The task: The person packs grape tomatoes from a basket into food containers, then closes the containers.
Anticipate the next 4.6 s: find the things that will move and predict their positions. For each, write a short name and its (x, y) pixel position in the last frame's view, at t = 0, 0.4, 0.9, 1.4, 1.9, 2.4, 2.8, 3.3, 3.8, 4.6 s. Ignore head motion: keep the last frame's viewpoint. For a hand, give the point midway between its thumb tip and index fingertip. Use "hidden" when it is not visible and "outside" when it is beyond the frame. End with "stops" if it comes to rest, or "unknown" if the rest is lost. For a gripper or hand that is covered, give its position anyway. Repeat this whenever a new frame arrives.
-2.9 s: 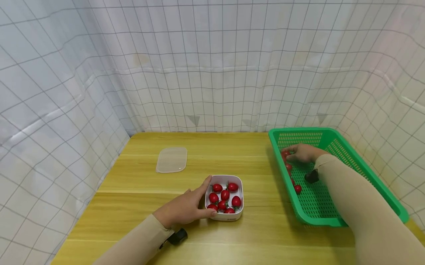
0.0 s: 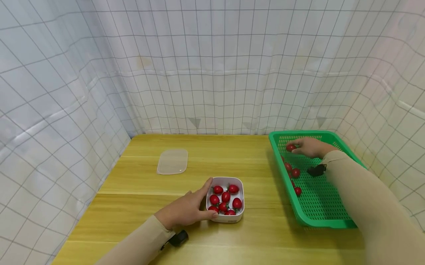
red grape tomato: (290, 148) (283, 136) (245, 153) (230, 177) (220, 193) stops
right hand: (281, 149) (273, 137) (236, 156) (222, 179) (237, 161) (279, 151) (290, 164) (288, 172) (288, 173) unknown

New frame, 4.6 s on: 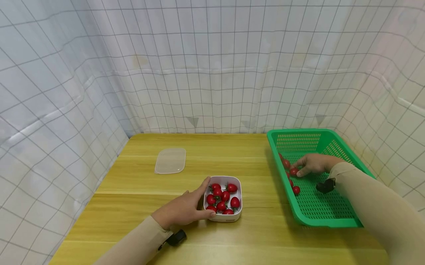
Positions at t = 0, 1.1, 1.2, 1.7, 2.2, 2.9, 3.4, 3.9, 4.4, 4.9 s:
red grape tomato: hidden hidden (293, 172) (295, 171) (298, 154) (264, 150) (243, 168) (234, 177) (231, 181) (226, 191)

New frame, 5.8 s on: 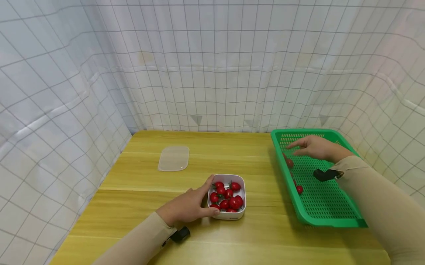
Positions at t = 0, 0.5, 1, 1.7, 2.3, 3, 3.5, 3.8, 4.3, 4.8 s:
right hand: (281, 152) (283, 162) (284, 163) (283, 165) stops

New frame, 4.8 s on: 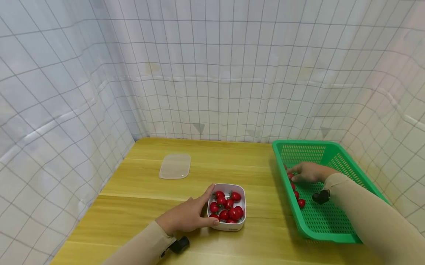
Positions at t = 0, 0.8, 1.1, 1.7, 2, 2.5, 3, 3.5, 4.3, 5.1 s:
red grape tomato: (290, 176) (291, 176) (291, 176) (291, 153) (263, 163) (236, 185) (227, 195) (221, 214) stops
right hand: (282, 177) (282, 177) (283, 177) (282, 154) (255, 163) (228, 188) (221, 193) (256, 155) (277, 166) (276, 167)

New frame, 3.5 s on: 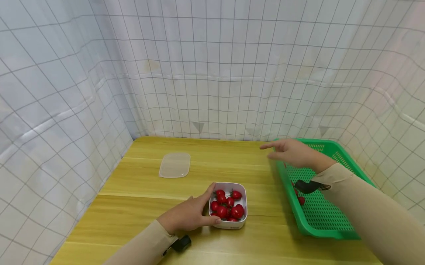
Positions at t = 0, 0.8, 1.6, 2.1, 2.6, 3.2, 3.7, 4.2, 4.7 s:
red grape tomato: hidden hidden hidden (287, 168) (286, 168) (286, 167) (286, 167) (287, 167) (295, 150)
right hand: (256, 154) (276, 165) (275, 165) (278, 168) (277, 167) (277, 167) (277, 167) (277, 166) (285, 152)

